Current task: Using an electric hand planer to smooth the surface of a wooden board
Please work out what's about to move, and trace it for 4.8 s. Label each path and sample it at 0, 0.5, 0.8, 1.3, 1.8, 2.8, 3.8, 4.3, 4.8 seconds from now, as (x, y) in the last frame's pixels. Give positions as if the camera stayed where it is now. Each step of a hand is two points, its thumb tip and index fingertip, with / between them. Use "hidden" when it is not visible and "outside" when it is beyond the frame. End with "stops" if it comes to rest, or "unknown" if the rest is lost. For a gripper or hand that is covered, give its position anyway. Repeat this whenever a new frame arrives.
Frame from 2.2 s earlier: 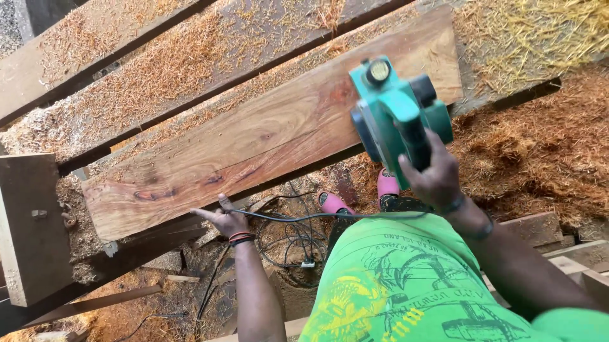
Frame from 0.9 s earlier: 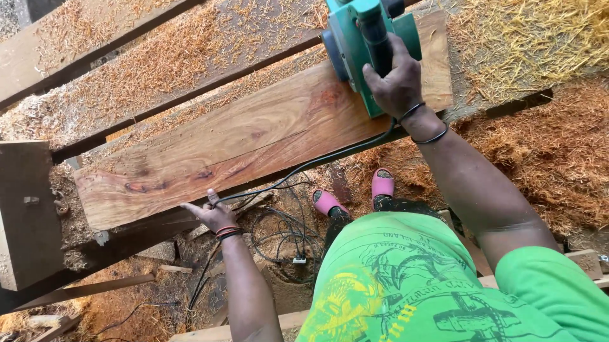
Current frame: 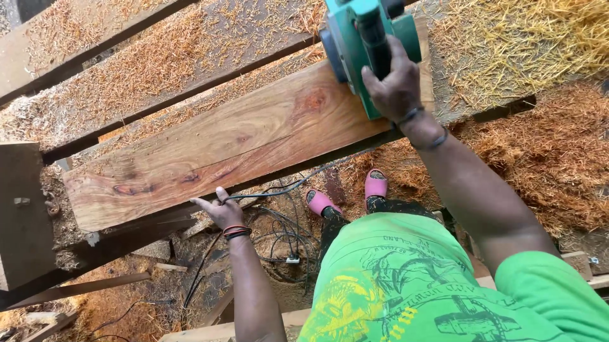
left hand: (217, 189)/(190, 200) (227, 188)/(200, 194) (223, 186)/(196, 192) (226, 186)/(200, 193) (225, 188)/(198, 194) (223, 186)/(197, 190) (235, 193)/(201, 196) (220, 204)/(193, 197) (200, 213)/(170, 203)
right hand: (365, 67)/(378, 37) (411, 151)/(424, 126) (382, 75)/(399, 43) (416, 144)/(431, 118) (407, 92)/(421, 63) (409, 136)/(420, 108) (349, 150)/(359, 130) (320, 91)/(327, 68) (310, 181)/(318, 160)

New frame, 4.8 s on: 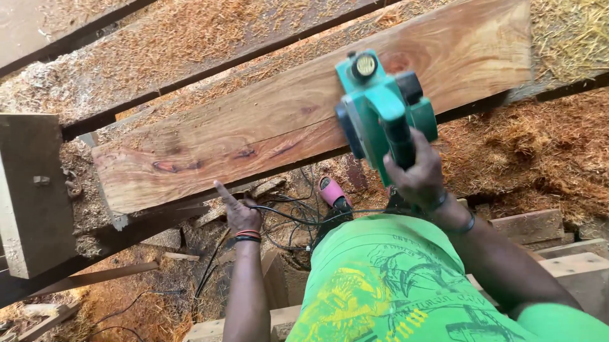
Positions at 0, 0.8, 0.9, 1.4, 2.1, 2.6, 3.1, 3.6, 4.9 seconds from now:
left hand: (244, 196)/(215, 184) (256, 206)/(226, 183) (256, 208)/(226, 184) (253, 192)/(223, 180) (252, 194)/(218, 179) (254, 191)/(219, 180) (251, 203)/(223, 184) (252, 202)/(223, 182) (249, 187)/(216, 180)
right hand: (388, 157)/(398, 134) (371, 190)/(383, 168) (366, 172)/(379, 151) (360, 149)/(371, 125) (354, 107)/(365, 82) (366, 144)/(381, 122) (376, 157)/(388, 134) (363, 105)/(375, 80) (379, 117)/(389, 93)

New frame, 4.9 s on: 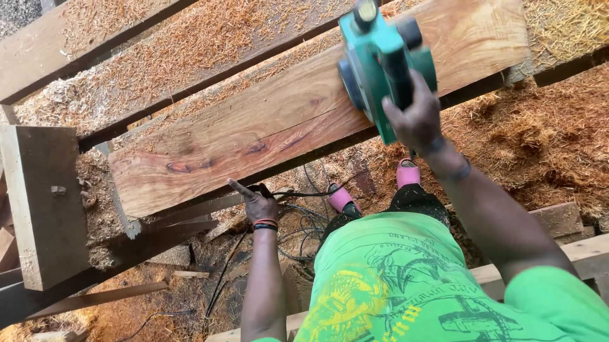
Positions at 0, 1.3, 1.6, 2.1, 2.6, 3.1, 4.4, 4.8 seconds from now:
left hand: (260, 185)/(227, 179) (262, 193)/(227, 188) (260, 201)/(229, 186) (262, 197)/(228, 187) (261, 195)/(227, 181) (264, 201)/(236, 184) (262, 206)/(231, 183) (267, 204)/(243, 189)
right hand: (386, 99)/(394, 75) (419, 152)/(432, 128) (388, 67)/(397, 36) (405, 144)/(416, 121) (355, 62)/(364, 33) (380, 158)/(390, 133) (361, 56)/(369, 31) (407, 147)/(416, 122)

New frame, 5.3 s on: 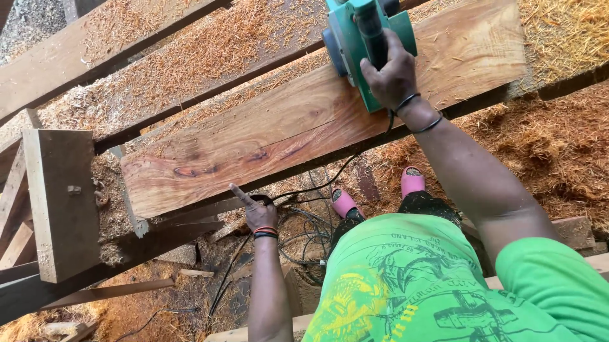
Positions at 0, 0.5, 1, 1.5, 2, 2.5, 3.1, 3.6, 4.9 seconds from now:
right hand: (364, 57)/(375, 29) (413, 145)/(425, 119) (378, 57)/(386, 31) (416, 138)/(429, 113) (386, 62)/(397, 33) (424, 126)/(437, 100) (418, 89)/(427, 63) (429, 104)/(441, 79) (423, 44)/(437, 16)

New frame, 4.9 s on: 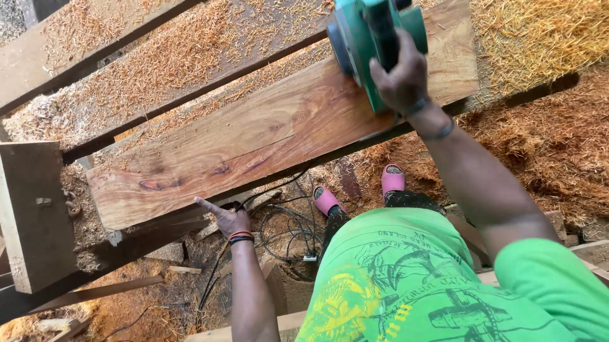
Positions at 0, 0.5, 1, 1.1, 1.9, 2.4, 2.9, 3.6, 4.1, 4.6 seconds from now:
left hand: (234, 215)/(194, 200) (239, 217)/(204, 197) (246, 215)/(207, 196) (246, 215)/(208, 196) (247, 209)/(207, 197) (245, 207)/(206, 199) (244, 213)/(206, 198) (248, 209)/(209, 195) (248, 209)/(209, 195) (247, 205)/(214, 194)
right hand: (373, 59)/(385, 31) (376, 66)/(388, 39) (420, 147)/(434, 123) (407, 118)/(423, 89) (441, 173)/(457, 150) (401, 52)/(411, 30) (399, 84)/(408, 63) (364, 79)/(372, 47) (388, 153)/(395, 129) (364, 117)/(372, 90)

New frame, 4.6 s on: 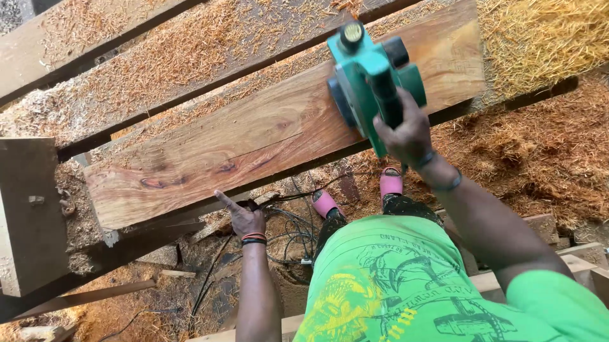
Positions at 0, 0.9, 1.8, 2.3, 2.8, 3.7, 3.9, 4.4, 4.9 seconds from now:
right hand: (377, 116)/(386, 90) (381, 183)/(389, 163) (372, 179)/(382, 156) (332, 88)/(338, 62) (355, 178)/(366, 157) (340, 143)/(356, 120) (375, 203)/(391, 183) (332, 93)/(349, 67) (357, 132)/(368, 112)

